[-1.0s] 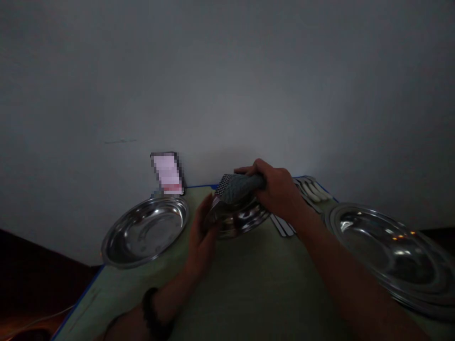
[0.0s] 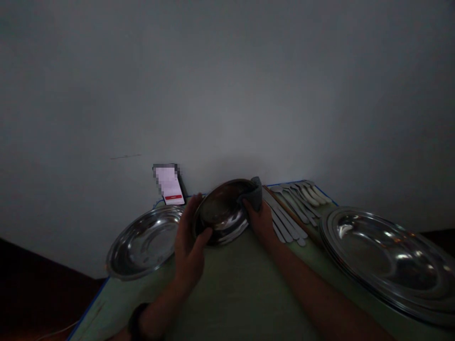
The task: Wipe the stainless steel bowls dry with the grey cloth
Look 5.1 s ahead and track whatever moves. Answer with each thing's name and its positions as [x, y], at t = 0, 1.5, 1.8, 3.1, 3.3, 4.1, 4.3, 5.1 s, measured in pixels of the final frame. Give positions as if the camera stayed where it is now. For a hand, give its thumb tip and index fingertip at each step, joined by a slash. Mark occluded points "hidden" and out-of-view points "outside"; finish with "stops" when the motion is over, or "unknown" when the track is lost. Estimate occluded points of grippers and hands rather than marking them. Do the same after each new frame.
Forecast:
stainless steel bowl: [225, 211] [206, 155] [209, 178] [215, 166] [219, 152] [221, 159] [221, 158] [224, 174]
grey cloth: [252, 194] [228, 181] [248, 171] [260, 163] [238, 180] [245, 156] [240, 158] [244, 168]
left hand: [209, 224]/[199, 198] [192, 158]/[197, 154] [193, 170]/[192, 150] [185, 152]/[199, 154] [192, 152]/[204, 149] [197, 151]/[215, 153] [200, 151]/[216, 150] [208, 160]/[222, 164]
right hand: [244, 199]/[245, 200] [219, 172]/[221, 170] [237, 173]/[238, 174] [249, 154]/[247, 156] [237, 167]/[236, 166] [242, 167]/[254, 144] [239, 171]/[242, 147] [246, 177]/[243, 171]

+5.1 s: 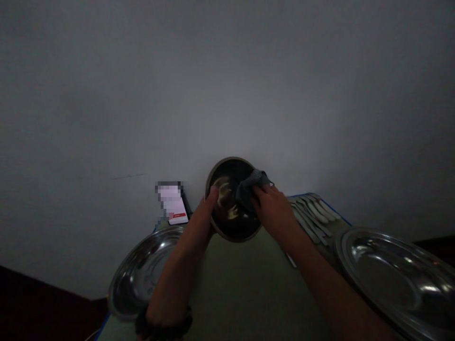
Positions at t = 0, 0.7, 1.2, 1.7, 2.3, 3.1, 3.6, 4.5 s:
stainless steel bowl: [234, 199] [230, 204] [231, 203] [229, 206] [226, 210] [239, 216] [252, 209] hidden
grey cloth: [251, 188] [250, 199] [255, 195] [263, 215] [268, 190] [239, 208] [220, 213] [243, 202]
right hand: [254, 198]/[250, 190] [246, 211]/[235, 208] [245, 207]/[245, 186] [244, 220]/[241, 210] [285, 174]/[278, 172] [241, 210]/[245, 203] [218, 223]/[216, 212] [240, 206]/[242, 187]

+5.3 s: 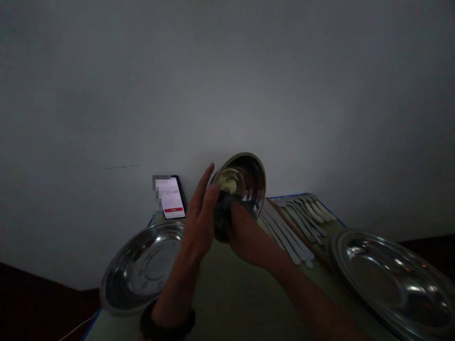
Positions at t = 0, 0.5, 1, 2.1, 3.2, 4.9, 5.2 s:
stainless steel bowl: [237, 194] [234, 193] [258, 220] [227, 196] [212, 199] [232, 218] [234, 228]
grey cloth: [227, 212] [229, 210] [246, 198] [265, 189] [249, 183] [234, 183] [241, 189]
left hand: [210, 183]/[211, 166] [209, 185]/[211, 171] [237, 191]/[242, 184] [188, 182]/[195, 182] [164, 177]/[176, 203] [215, 186]/[227, 205] [231, 189]/[227, 229]
right hand: [228, 218]/[221, 207] [235, 217]/[228, 210] [237, 200]/[234, 190] [256, 193]/[250, 200] [252, 188]/[244, 169] [231, 206]/[216, 180] [240, 206]/[227, 184]

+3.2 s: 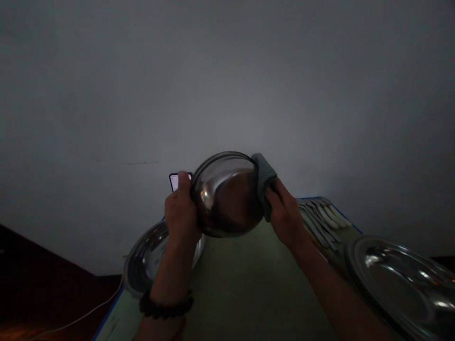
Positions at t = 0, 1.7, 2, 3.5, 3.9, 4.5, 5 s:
stainless steel bowl: [227, 194] [248, 214] [251, 222] [245, 207] [246, 202] [243, 203] [241, 200]
grey cloth: [264, 181] [251, 180] [257, 185] [287, 188] [288, 178] [286, 191] [283, 191]
left hand: [185, 171]/[194, 197] [232, 182]/[242, 201] [249, 185]/[244, 223] [197, 176]/[213, 182] [202, 173]/[211, 188] [204, 179]/[211, 187] [201, 176]/[211, 183]
right hand: [268, 186]/[259, 167] [248, 201]/[234, 176] [256, 202]/[244, 180] [278, 178]/[272, 179] [281, 175]/[275, 176] [276, 180]/[269, 184] [277, 182]/[270, 187]

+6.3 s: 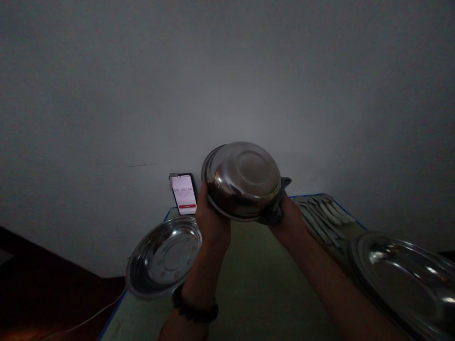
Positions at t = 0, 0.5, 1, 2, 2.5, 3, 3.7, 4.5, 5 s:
stainless steel bowl: [242, 182] [246, 193] [237, 200] [242, 198] [246, 188] [242, 186] [260, 204] [241, 196] [229, 191]
grey cloth: [278, 201] [290, 188] [283, 193] [287, 192] [292, 190] [291, 185] [264, 177] [264, 182] [255, 195]
left hand: [204, 181]/[218, 178] [199, 179]/[213, 182] [192, 178]/[201, 184] [198, 179]/[210, 180] [203, 182]/[216, 182] [193, 190]/[206, 184] [246, 187]/[251, 216] unknown
right hand: [274, 180]/[264, 182] [281, 176]/[275, 179] [273, 179]/[268, 183] [279, 177]/[273, 180] [282, 176]/[271, 178] [292, 181]/[275, 180] [256, 201]/[244, 175] [254, 200]/[252, 174] [261, 200]/[247, 187]

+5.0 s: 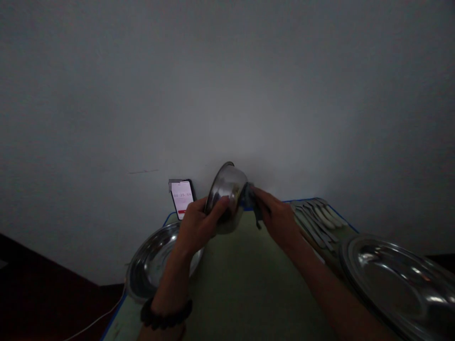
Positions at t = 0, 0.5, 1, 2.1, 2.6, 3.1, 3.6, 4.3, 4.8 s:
stainless steel bowl: [227, 197] [238, 213] [248, 211] [292, 243] [289, 243] [290, 243] [288, 231] [308, 253] [325, 259]
grey cloth: [251, 201] [271, 265] stops
stack of nested steel bowls: [400, 286] [400, 286] [400, 286] [411, 291] [426, 303] [443, 313] outside [336, 241] [333, 251]
left hand: [230, 199]/[225, 215] [257, 231]/[260, 236] [233, 204]/[229, 194] [274, 224]/[271, 233] [274, 223]/[270, 229] [275, 220]/[270, 231] [266, 207]/[266, 206] [277, 212]/[279, 202] [287, 218]/[290, 221]
right hand: [258, 205]/[245, 193] [272, 190]/[260, 191] [276, 201]/[270, 195] [403, 268]/[396, 254] [411, 270]/[408, 268] [417, 266]/[417, 268] [430, 255]/[408, 256] [351, 208]/[340, 216] [344, 226]/[333, 207]

